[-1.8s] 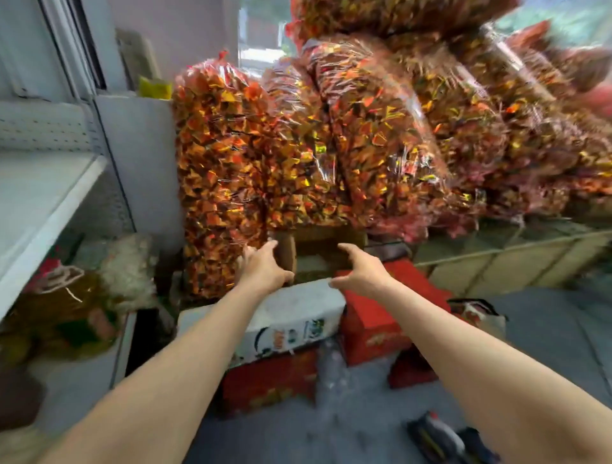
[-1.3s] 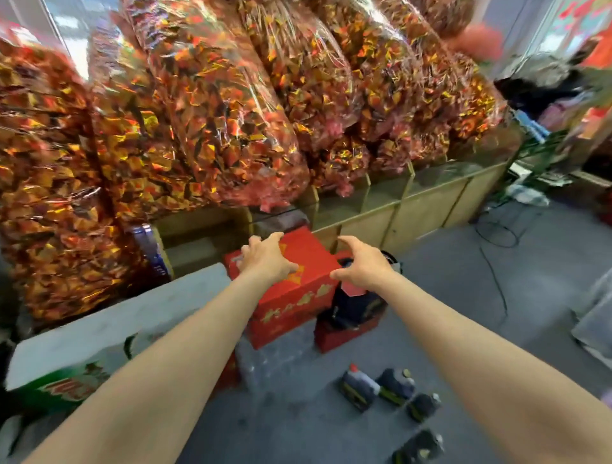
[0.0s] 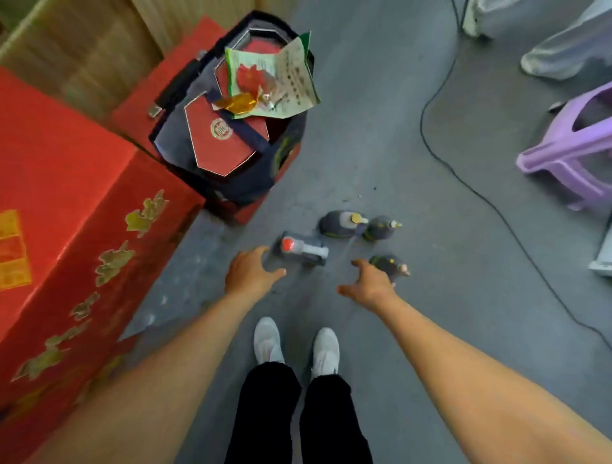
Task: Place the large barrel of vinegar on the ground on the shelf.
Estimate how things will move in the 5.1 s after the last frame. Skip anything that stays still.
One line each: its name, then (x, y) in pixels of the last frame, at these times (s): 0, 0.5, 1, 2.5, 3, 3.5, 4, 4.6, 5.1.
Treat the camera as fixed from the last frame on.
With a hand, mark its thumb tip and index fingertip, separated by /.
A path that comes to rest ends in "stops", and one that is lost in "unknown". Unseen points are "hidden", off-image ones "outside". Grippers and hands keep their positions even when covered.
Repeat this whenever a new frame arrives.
large vinegar jug with red cap: (303, 250) (303, 250) (306, 249) (297, 327) outside hidden hidden hidden hidden
left hand: (287, 272)/(267, 249) (294, 256)/(285, 233) (291, 254)/(292, 233) (269, 289)/(269, 288) outside unknown
right hand: (338, 287)/(355, 261) (317, 275)/(336, 250) (309, 267)/(318, 249) (313, 344)/(317, 322) outside unknown

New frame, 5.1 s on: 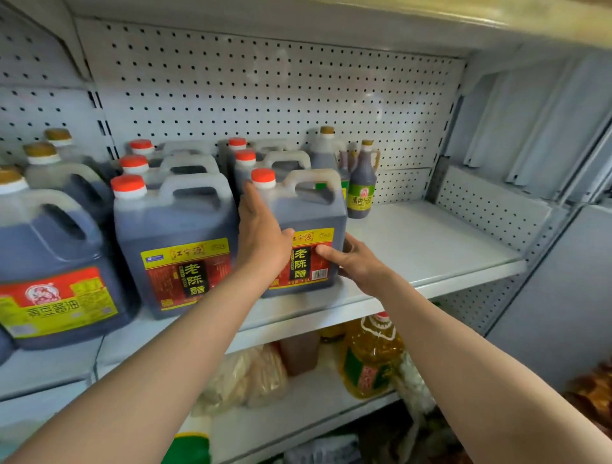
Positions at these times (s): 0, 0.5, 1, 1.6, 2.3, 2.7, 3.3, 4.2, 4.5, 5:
left hand: (289, 227)/(244, 180) (319, 299)/(300, 237) outside unknown
right hand: (314, 248)/(316, 237) (346, 313)/(374, 297) unknown

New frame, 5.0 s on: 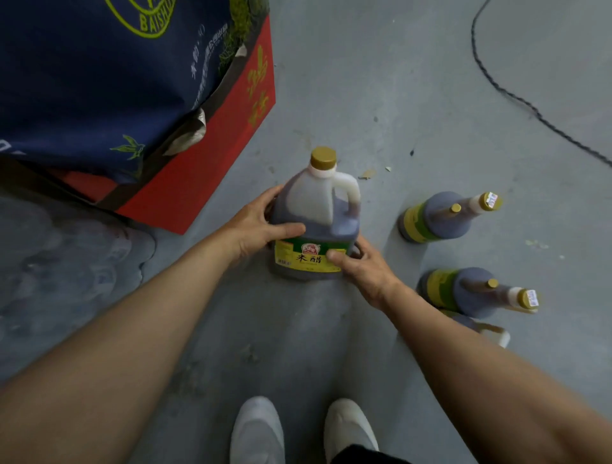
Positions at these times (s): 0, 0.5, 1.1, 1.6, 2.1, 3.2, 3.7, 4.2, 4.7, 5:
medium rice vinegar jug with gold cap: (316, 220) (302, 378) hidden hidden hidden hidden hidden hidden hidden hidden
left hand: (306, 233)/(294, 187) (265, 405)/(240, 311) unknown
right hand: (321, 259)/(332, 231) (354, 444)/(349, 364) unknown

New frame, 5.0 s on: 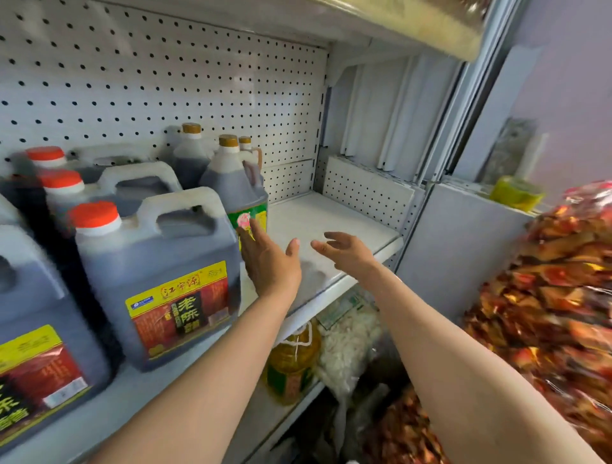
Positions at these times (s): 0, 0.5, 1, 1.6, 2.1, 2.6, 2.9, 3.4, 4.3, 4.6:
left hand: (293, 239)/(248, 219) outside/(357, 406) unknown
right hand: (308, 242)/(322, 236) outside unknown

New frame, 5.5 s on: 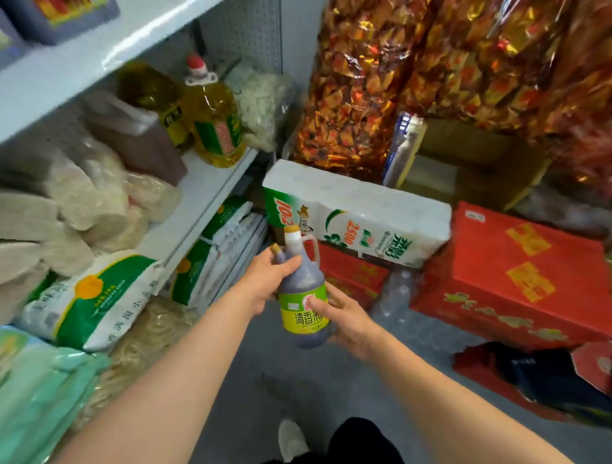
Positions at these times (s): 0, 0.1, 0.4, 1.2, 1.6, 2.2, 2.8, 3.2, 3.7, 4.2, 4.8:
small spouted vinegar bottle with green-yellow label: (303, 292) (281, 262) (220, 136) outside outside outside outside outside outside outside hidden
left hand: (302, 256)/(296, 249) (278, 225)/(268, 221) (220, 106)/(200, 92) outside outside outside outside outside outside outside (409, 128)/(421, 56)
right hand: (307, 303)/(307, 284) (282, 271)/(284, 254) (223, 144)/(222, 127) outside outside outside outside outside outside outside (480, 158)/(534, 98)

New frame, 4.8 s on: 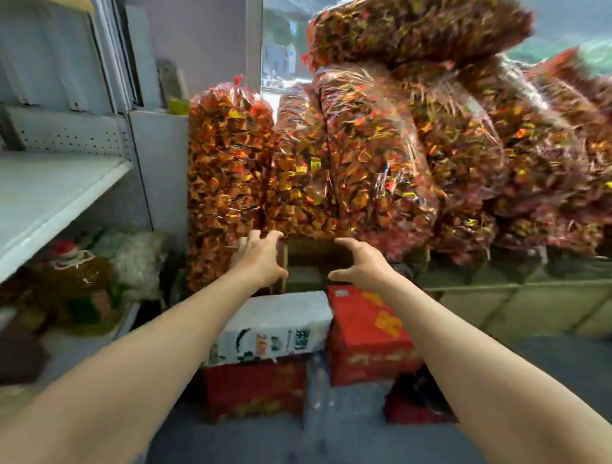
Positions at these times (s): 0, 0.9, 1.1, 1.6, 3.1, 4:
left hand: (287, 272)/(278, 233) outside outside outside outside outside
right hand: (328, 277)/(337, 241) outside outside outside outside outside

